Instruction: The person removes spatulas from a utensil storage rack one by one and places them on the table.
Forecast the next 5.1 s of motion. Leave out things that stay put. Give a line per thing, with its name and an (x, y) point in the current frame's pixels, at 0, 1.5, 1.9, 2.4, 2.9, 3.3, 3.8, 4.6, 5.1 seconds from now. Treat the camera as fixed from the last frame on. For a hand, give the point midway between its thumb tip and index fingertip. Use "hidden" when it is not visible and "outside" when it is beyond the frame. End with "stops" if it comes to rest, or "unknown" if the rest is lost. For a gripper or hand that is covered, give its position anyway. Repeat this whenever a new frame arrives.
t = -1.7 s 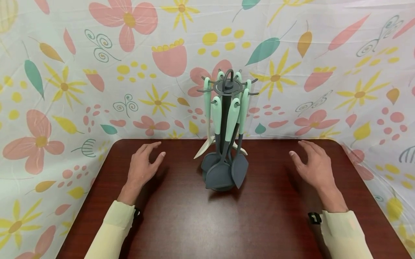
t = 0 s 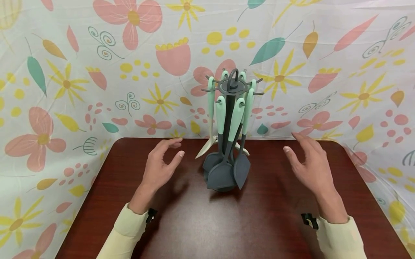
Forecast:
left hand: (190, 147) (206, 143) (212, 142) (219, 139) (225, 138) (227, 139) (230, 139) (232, 140) (234, 141)
right hand: (295, 140) (279, 140) (274, 142) (268, 142) (260, 142) (256, 143) (254, 143) stops

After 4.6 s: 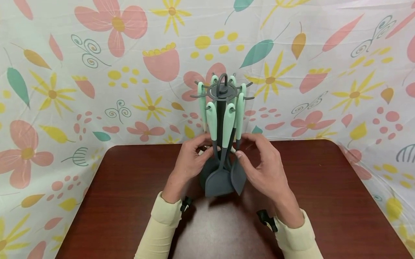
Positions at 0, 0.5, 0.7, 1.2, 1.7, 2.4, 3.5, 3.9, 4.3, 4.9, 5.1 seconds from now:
gray spatula with mint handle: (237, 146) (237, 146) (237, 146) (237, 146) (239, 146) (241, 144) (251, 143) (260, 140) (272, 136) stops
right hand: (245, 145) (244, 146) (244, 146) (244, 148) (243, 151) (246, 149) (256, 147) (265, 144) (278, 139) stops

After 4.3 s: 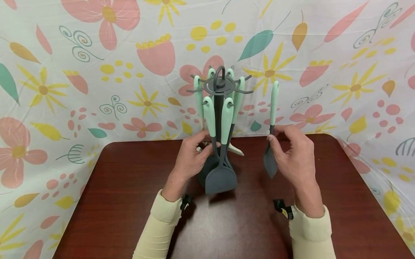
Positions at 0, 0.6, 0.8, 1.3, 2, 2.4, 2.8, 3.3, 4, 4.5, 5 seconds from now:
gray spatula with mint handle: (272, 132) (270, 133) (272, 134) (271, 141) (268, 152) (266, 159) (265, 163) (264, 168) (265, 169) stops
right hand: (277, 134) (277, 136) (278, 137) (277, 144) (274, 155) (273, 161) (273, 166) (272, 170) stops

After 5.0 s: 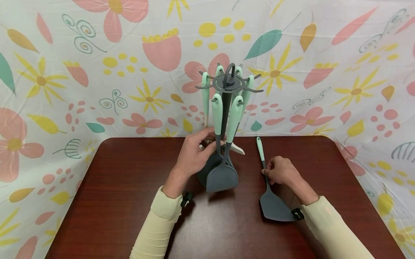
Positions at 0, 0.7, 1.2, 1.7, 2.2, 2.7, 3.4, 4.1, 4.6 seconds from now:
right hand: (273, 174) (272, 174) (272, 174) (272, 173) (276, 167) (277, 160) (272, 149) (262, 145) (252, 148)

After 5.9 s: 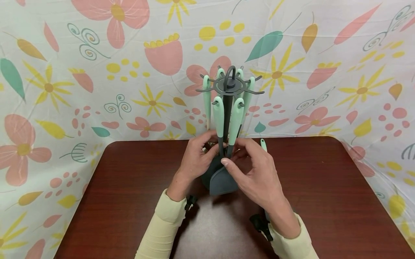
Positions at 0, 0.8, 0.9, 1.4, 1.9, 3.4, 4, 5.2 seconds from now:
gray spatula with mint handle: (230, 151) (230, 150) (230, 150) (230, 151) (231, 151) (239, 154) (246, 154) (269, 155)
right hand: (232, 152) (233, 155) (233, 156) (233, 157) (233, 157) (241, 159) (249, 160) (271, 160)

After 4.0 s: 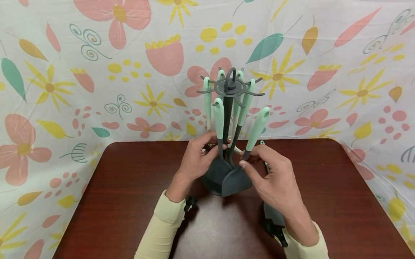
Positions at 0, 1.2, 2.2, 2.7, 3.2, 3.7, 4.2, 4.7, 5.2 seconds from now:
gray spatula with mint handle: (246, 155) (269, 157) (287, 152) (289, 153) (300, 155) (307, 155) (308, 155) (313, 155) (312, 156)
right hand: (249, 161) (271, 161) (288, 157) (290, 158) (301, 160) (309, 160) (310, 160) (318, 160) (316, 161)

